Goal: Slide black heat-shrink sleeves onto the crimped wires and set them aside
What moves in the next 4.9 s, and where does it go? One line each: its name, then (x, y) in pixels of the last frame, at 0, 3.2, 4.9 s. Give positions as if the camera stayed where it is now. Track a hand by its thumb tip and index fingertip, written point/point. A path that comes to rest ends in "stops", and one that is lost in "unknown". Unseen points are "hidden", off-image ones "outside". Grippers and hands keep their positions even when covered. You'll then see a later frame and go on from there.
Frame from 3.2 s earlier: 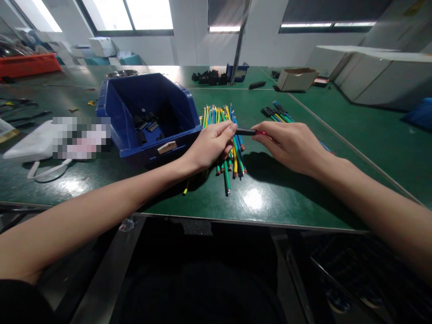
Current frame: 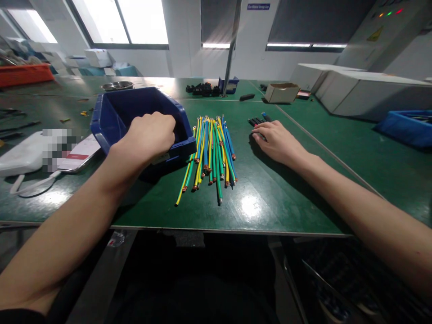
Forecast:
blue crimped wire: hidden (235, 141) (233, 113)
left hand: (169, 133)/(166, 130) (226, 134)/(219, 139) (242, 111)/(242, 117)
right hand: (251, 137)/(247, 138) (242, 150)/(241, 152) (250, 138)/(248, 122)

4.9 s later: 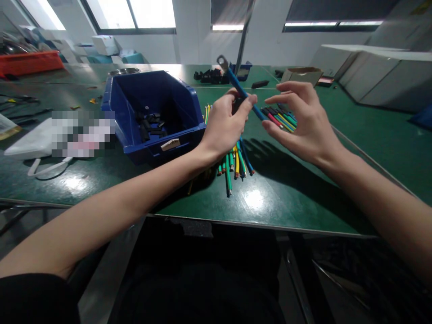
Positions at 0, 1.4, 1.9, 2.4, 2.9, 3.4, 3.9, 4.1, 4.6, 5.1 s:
blue crimped wire: (247, 97) (291, 131) (285, 133) (282, 136) (283, 135) (284, 132) (285, 132) (282, 134) (277, 133) (287, 126)
black heat-shrink sleeve: (236, 104) (262, 136) (262, 137) (260, 138) (261, 138) (262, 138) (256, 137) (253, 136) (254, 133) (266, 125)
left hand: (259, 95)/(257, 103) (271, 141)/(267, 147) (269, 142)/(265, 148) (268, 143)/(264, 150) (272, 139)/(268, 154) (285, 123)/(263, 155) (277, 140)/(266, 148) (271, 141)/(263, 146) (274, 135)/(261, 143) (260, 124)/(262, 130)
right hand: (265, 126)/(264, 107) (289, 113)/(296, 130) (279, 118)/(293, 138) (277, 122)/(296, 140) (281, 117)/(307, 136) (287, 113)/(314, 136) (285, 112)/(310, 138) (281, 113)/(301, 140) (260, 143)/(262, 132) (274, 131)/(269, 126)

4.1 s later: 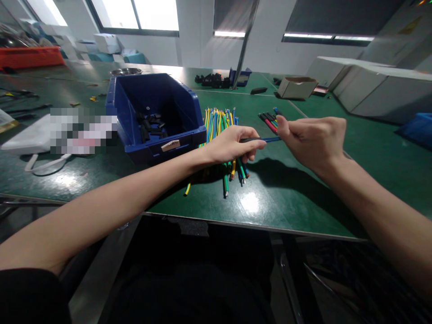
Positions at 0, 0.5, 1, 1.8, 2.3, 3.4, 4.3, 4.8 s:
blue crimped wire: (277, 140) (273, 138) (282, 132) (277, 135) (283, 130) (281, 136) stops
black heat-shrink sleeve: (250, 140) (251, 137) (262, 130) (259, 133) (261, 127) (265, 134) (263, 129) (260, 131)
left hand: (267, 145)/(260, 150) (270, 140)/(257, 147) (257, 129)/(259, 134) (264, 131)/(261, 131) (257, 121)/(253, 130) (252, 131)/(252, 133) (260, 120)/(253, 136) (254, 125)/(249, 135)
right hand: (277, 119)/(295, 145) (257, 147)/(259, 137) (270, 136)/(266, 131) (264, 141)/(260, 128) (269, 134)/(267, 128) (266, 141)/(262, 133) (266, 136)/(263, 129) (267, 136)/(258, 130)

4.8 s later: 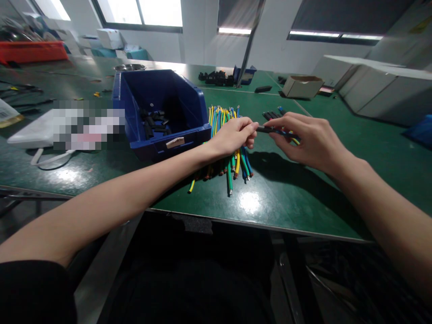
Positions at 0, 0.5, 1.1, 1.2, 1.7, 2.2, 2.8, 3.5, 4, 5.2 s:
blue crimped wire: (287, 133) (286, 134) (283, 134) (284, 136) (282, 135) (281, 135) (283, 136) (285, 136) (281, 131) (275, 124)
black heat-shrink sleeve: (266, 130) (265, 129) (262, 129) (263, 129) (262, 129) (260, 128) (262, 129) (264, 130) (263, 125) (258, 122)
left hand: (259, 124)/(255, 133) (257, 122)/(253, 135) (256, 119)/(252, 134) (255, 119)/(251, 134) (256, 119)/(252, 134) (252, 117)/(250, 130) (256, 118)/(251, 133) (259, 121)/(252, 135) (255, 116)/(250, 126) (251, 115)/(246, 127)
right hand: (273, 135)/(263, 129) (272, 136)/(259, 129) (268, 137)/(256, 128) (268, 139)/(257, 128) (268, 137)/(256, 128) (269, 138)/(253, 125) (265, 139)/(254, 126) (268, 137)/(256, 131) (267, 136)/(259, 127) (283, 130)/(268, 125)

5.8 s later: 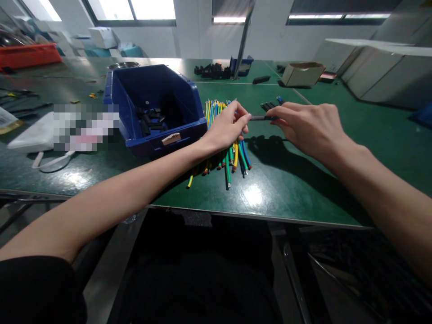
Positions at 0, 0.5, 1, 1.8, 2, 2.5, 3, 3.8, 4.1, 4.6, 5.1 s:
red wire with black sleeve: (270, 110) (270, 110) (270, 110) (270, 110) (270, 110) (270, 110) (270, 110) (272, 109) (278, 110) (289, 111) (297, 111)
blue crimped wire: (275, 118) (274, 114) (275, 115) (278, 112) (273, 112) (276, 112) (264, 127) (267, 113) (274, 113) (285, 113) (293, 112)
black heat-shrink sleeve: (259, 118) (256, 114) (258, 116) (260, 111) (257, 104) (272, 94) (254, 117) (260, 105) (267, 105) (277, 105) (284, 105)
bunch of sleeved wires: (273, 105) (273, 105) (273, 105) (273, 105) (273, 105) (273, 105) (273, 105) (282, 105) (286, 105) (296, 106) (303, 107)
right hand: (276, 121)/(267, 116) (273, 119)/(270, 114) (268, 121)/(275, 122) (273, 114)/(274, 108) (275, 119)/(263, 111) (274, 121)/(264, 109) (262, 136)/(256, 126) (275, 122)/(267, 118) (282, 122)/(274, 118) (296, 124)/(287, 119) (307, 125)/(295, 118)

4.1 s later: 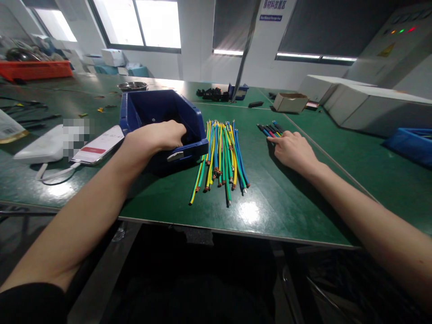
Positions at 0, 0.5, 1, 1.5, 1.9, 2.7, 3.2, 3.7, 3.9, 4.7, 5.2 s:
red wire with black sleeve: (272, 134) (281, 135) (288, 135) (291, 137) (296, 141) hidden hidden hidden hidden hidden hidden
blue crimped wire: (269, 136) (278, 136) (285, 136) (287, 137) (291, 140) hidden hidden hidden hidden hidden hidden
black heat-shrink sleeve: (262, 129) (271, 129) (277, 129) (279, 129) (279, 130) hidden hidden hidden hidden hidden hidden
blue crimped wire: (240, 157) (240, 157) (240, 157) (240, 157) (240, 157) (268, 127) (267, 149) (283, 134) (282, 130) (294, 128) (286, 120)
bunch of sleeved wires: (279, 131) (287, 132) (292, 133) (295, 134) (300, 142) stops
right hand: (275, 144)/(268, 139) (288, 146)/(280, 141) (297, 147)/(287, 141) (293, 142)/(288, 138) (250, 189)/(238, 143) (295, 111)/(268, 127) (269, 146)/(264, 140) (280, 137)/(276, 125) (280, 137)/(275, 126) (291, 128)/(281, 123) (288, 126)/(286, 132)

